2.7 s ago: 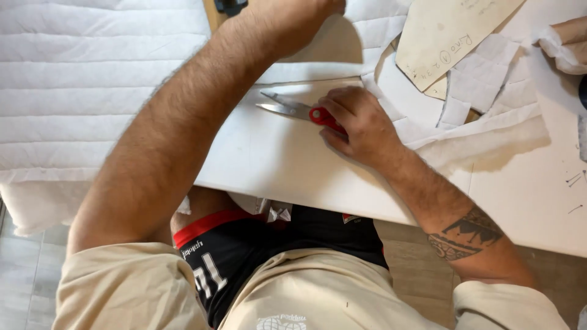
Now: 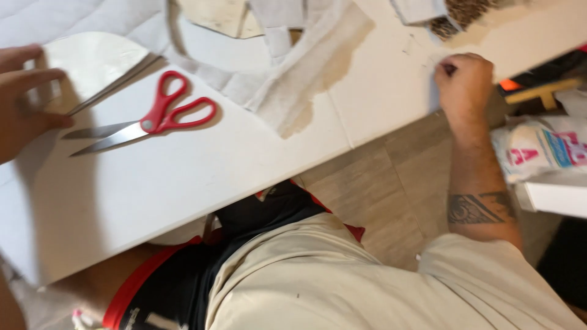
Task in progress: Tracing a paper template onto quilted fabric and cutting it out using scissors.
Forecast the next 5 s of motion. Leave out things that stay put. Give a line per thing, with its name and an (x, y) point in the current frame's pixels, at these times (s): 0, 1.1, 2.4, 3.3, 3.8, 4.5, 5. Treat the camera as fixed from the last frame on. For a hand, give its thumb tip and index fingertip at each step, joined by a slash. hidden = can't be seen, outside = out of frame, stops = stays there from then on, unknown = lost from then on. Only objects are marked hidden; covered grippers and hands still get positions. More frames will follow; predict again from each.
semicircular paper template: (90, 64) (22, 88) (42, 76) (42, 79) (48, 80) stops
left hand: (69, 121)/(60, 75) (30, 154)/outside outside outside outside outside outside
right hand: (440, 69)/(440, 67) outside outside outside outside outside outside

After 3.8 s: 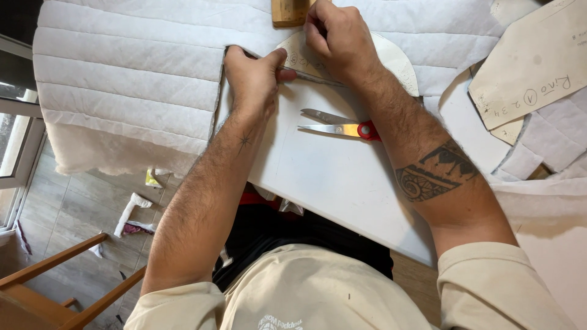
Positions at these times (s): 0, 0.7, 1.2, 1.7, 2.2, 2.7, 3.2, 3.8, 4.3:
right hand: (314, 25)/(314, 27) (307, 26)/(313, 30) (304, 38)/(307, 40) (307, 32)/(308, 36) (308, 39)/(306, 37) (304, 31)/(308, 32) (306, 40)/(308, 36) stops

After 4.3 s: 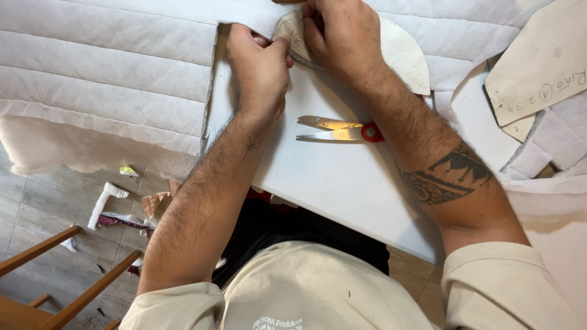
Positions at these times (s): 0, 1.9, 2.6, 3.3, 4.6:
semicircular paper template: (360, 48) (350, 32) (375, 53) (366, 53) (358, 47)
left hand: (284, 40)/(271, 33) (335, 43)/(324, 49) (358, 55)/(357, 53) (413, 76)/(398, 84) (409, 81)/(382, 78)
right hand: (315, 23)/(315, 20) outside outside outside unknown

